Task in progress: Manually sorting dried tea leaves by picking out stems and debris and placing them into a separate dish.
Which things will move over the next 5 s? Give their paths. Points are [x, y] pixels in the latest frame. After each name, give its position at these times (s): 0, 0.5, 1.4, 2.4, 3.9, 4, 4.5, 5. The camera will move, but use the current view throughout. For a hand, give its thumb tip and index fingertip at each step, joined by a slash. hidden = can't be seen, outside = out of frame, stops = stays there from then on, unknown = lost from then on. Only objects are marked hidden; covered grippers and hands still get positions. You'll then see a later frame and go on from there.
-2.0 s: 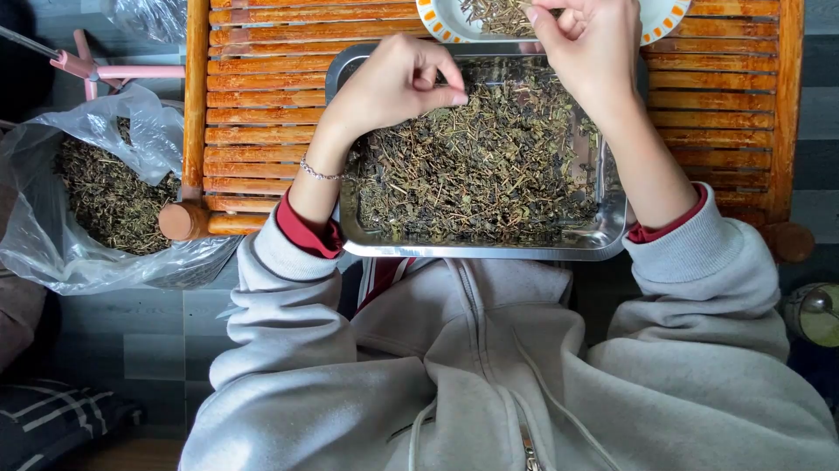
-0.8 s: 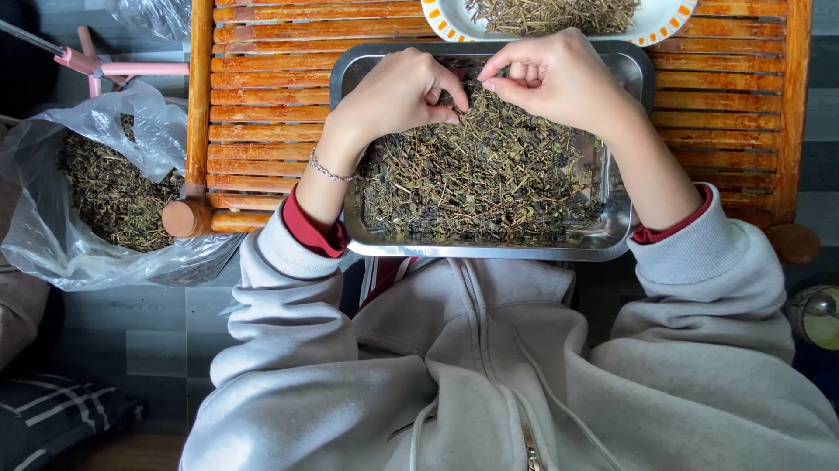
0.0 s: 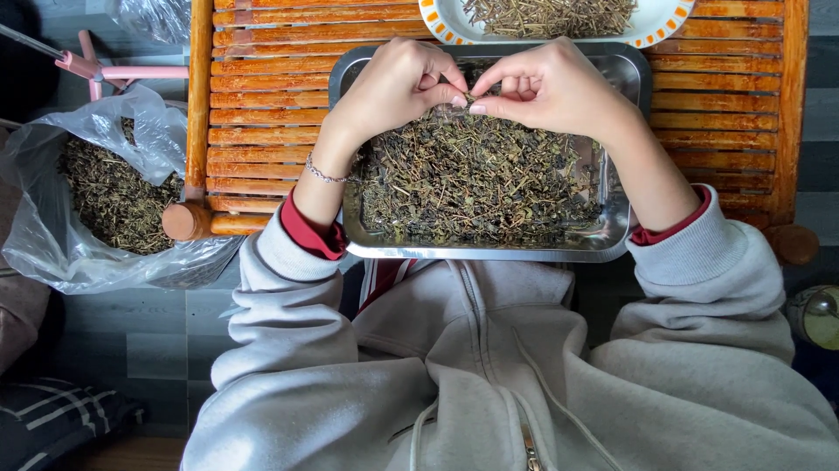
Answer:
left hand: [468, 102]/[465, 96] [474, 114]/[466, 103] [477, 112]/[471, 105] [468, 85]/[468, 87] [456, 108]/[440, 102] [456, 121]/[439, 104] [434, 84]/[444, 82] [430, 85]/[438, 89]
right hand: [472, 112]/[474, 101] [474, 101]/[474, 99] [478, 99]/[468, 90] [472, 100]/[474, 92] [488, 93]/[483, 92] [484, 100]/[481, 90] [487, 100]/[490, 103] [489, 105]/[490, 105]

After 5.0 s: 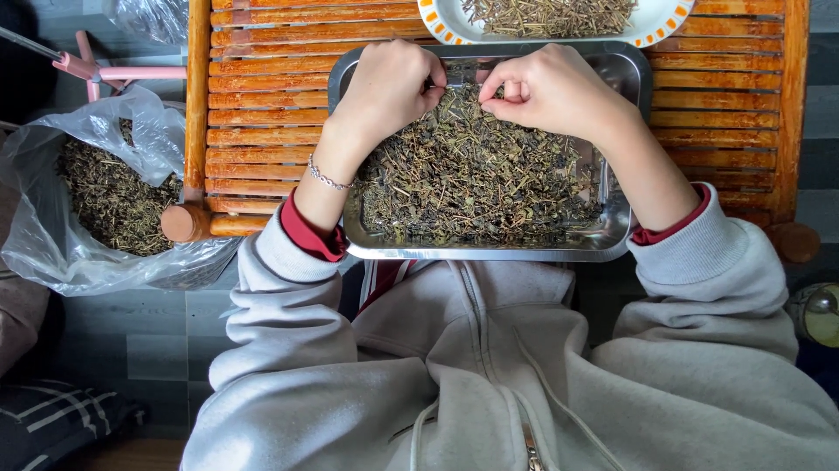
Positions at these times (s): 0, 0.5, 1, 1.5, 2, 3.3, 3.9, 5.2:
left hand: [428, 85]/[436, 89] [425, 87]/[427, 95] [424, 90]/[425, 95] [429, 93]/[440, 94] [435, 99]/[447, 101] [464, 76]/[461, 74] [453, 115]/[456, 106] [438, 110]/[446, 114]
right hand: [487, 105]/[489, 104] [495, 111]/[492, 112] [498, 112]/[501, 119] [485, 89]/[485, 92] [503, 45]/[498, 51] [486, 64]/[490, 68] [529, 4]/[529, 18] [525, 9]/[523, 14]

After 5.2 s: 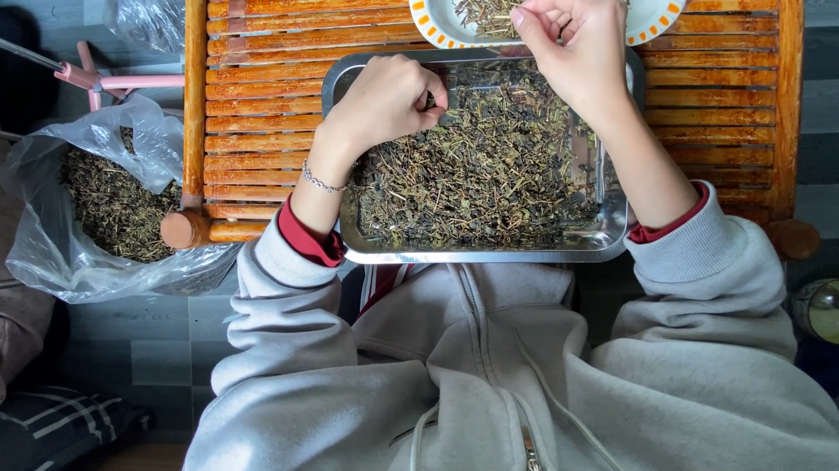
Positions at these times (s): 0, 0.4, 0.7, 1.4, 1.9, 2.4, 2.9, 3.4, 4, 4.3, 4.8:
small dried tea stem: hidden hidden hidden hidden hidden hidden [459, 100] [465, 93] [467, 76] hidden hidden
left hand: [432, 113]/[440, 116] [437, 114]/[440, 115] [437, 119]/[441, 119] [428, 122]/[435, 128] [445, 119]/[445, 114] [432, 117]/[437, 122] [443, 110]/[447, 112] [453, 102]/[457, 98] [464, 81]/[463, 76] [458, 94]/[456, 93] [451, 121]/[454, 118]
right hand: [516, 11]/[515, 16] [522, 8]/[517, 16] [520, 5]/[518, 20] [516, 5]/[518, 32] [513, 7]/[507, 19] [509, 11]/[500, 19] [460, 114]/[465, 90] [462, 104]/[479, 90] [476, 73]/[481, 78] [512, 12]/[518, 24] [511, 58]/[510, 63]

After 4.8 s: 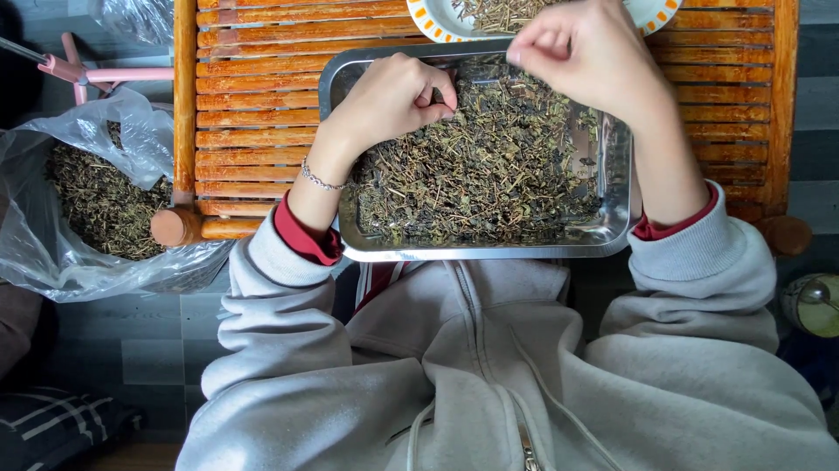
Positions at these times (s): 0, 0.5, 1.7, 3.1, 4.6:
left hand: [449, 116]/[453, 113] [429, 99]/[435, 96] [394, 117]/[401, 114] [404, 109]/[403, 104] [430, 91]/[423, 94]
right hand: [510, 52]/[510, 57] [526, 72]/[545, 100] [528, 82]/[529, 107] [519, 11]/[520, 17] [496, 28]/[491, 20]

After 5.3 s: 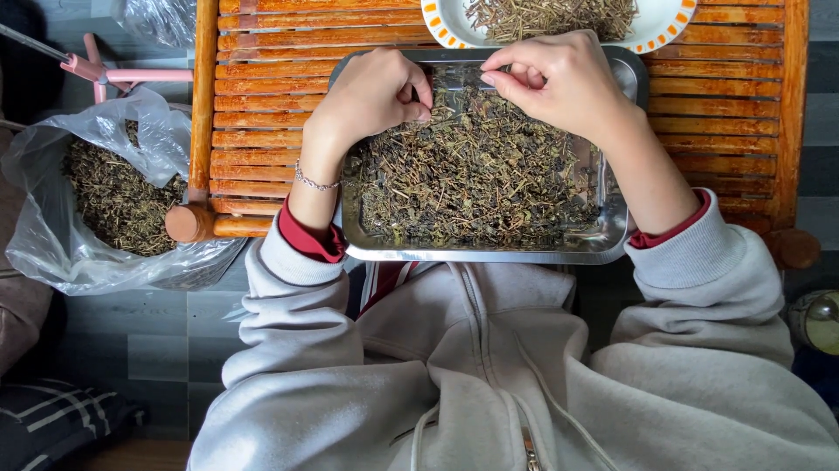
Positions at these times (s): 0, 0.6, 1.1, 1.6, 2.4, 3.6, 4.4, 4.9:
small dried tea stem: hidden [465, 101] [468, 82] hidden hidden hidden hidden hidden
left hand: [421, 118]/[427, 115] [458, 101]/[457, 101] [426, 124]/[430, 107] [420, 116]/[429, 118] [424, 123]/[428, 122] [464, 103]/[462, 97] [466, 103]/[460, 102] [464, 103]/[453, 108]
right hand: [486, 73]/[486, 70] [471, 107]/[471, 94] [478, 80]/[476, 76] outside/[558, 48] [502, 43]/[494, 36] [471, 101]/[476, 106] [474, 98]/[471, 96] [472, 108]/[470, 97]

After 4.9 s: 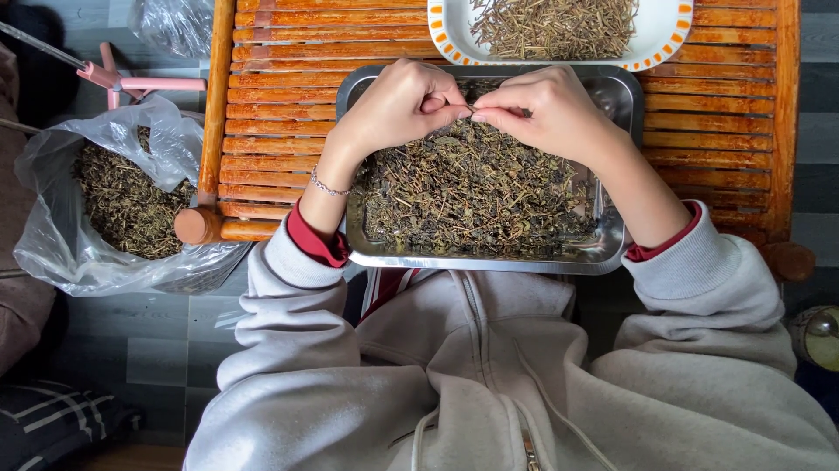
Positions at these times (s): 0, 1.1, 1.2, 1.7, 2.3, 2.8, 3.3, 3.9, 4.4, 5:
left hand: [468, 114]/[458, 118] [460, 109]/[448, 101] [440, 85]/[433, 81] [409, 122]/[427, 112] [404, 105]/[418, 110] [415, 86]/[423, 96] [437, 85]/[432, 89] [469, 99]/[454, 106] [475, 114]/[467, 113] [455, 118]/[445, 120]
right hand: [476, 119]/[474, 108] [483, 88]/[483, 99] [511, 48]/[502, 59] [556, 2]/[548, 6] [555, 2]/[547, 40] [553, 1]/[557, 54] [551, 13]/outside [476, 104]/[472, 97] [475, 109]/[475, 104] [485, 87]/[483, 88]

